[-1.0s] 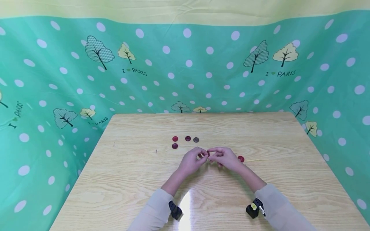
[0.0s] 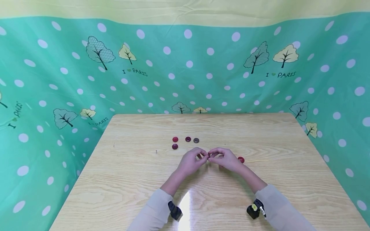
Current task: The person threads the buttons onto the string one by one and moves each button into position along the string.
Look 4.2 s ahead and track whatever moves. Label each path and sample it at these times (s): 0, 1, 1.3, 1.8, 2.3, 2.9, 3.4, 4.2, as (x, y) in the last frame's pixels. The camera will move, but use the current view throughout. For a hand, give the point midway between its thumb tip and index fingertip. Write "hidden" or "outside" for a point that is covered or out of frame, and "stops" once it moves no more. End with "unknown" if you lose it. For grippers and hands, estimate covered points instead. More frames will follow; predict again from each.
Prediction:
dark maroon button: (209, 155) (211, 155) (213, 156) (216, 156) (221, 157) (226, 156) (231, 156) (236, 157)
left hand: (206, 158) (203, 157) (202, 158) (201, 158) (200, 158) stops
right hand: (207, 158) (210, 157) (211, 158) (214, 158) (219, 159) (225, 158) (229, 158) (234, 159)

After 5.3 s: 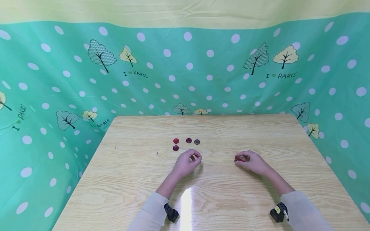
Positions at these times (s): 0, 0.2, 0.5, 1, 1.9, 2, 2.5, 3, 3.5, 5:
left hand: (198, 159) (198, 160) (199, 160) (198, 159) (198, 158) (198, 158) (199, 158) (200, 158) (199, 157) (187, 155)
right hand: (235, 161) (235, 161) (236, 160) (236, 158) (226, 156) (224, 156) (216, 155) (207, 155) (201, 157) (203, 157)

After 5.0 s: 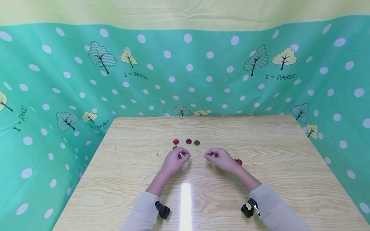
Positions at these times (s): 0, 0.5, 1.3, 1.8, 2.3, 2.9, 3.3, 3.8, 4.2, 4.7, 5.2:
dark maroon button: (175, 148) (175, 148) (175, 149) (175, 150) (177, 149) (183, 149) (190, 150) (195, 150) (198, 151) (200, 153) (202, 153)
left hand: (187, 156) (172, 152) (174, 150) (173, 151) (175, 150) (183, 151) (189, 151) (194, 152) (197, 153) (200, 155) (201, 155)

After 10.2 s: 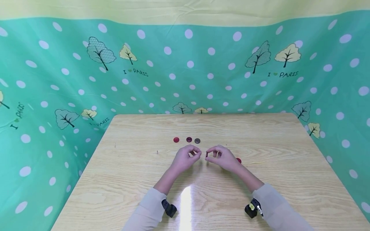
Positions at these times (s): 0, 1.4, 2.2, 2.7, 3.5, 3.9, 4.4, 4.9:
dark maroon button: (207, 155) (214, 156) (219, 157) (222, 158) (225, 159) stops
right hand: (204, 157) (212, 158) (217, 159) (220, 160) (223, 161) stops

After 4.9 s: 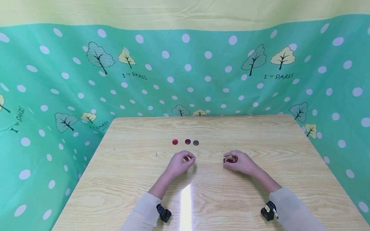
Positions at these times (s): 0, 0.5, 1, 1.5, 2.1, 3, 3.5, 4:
right hand: (223, 162) (223, 163) (224, 161) (222, 160) (219, 158) (207, 158) (199, 158) (196, 159)

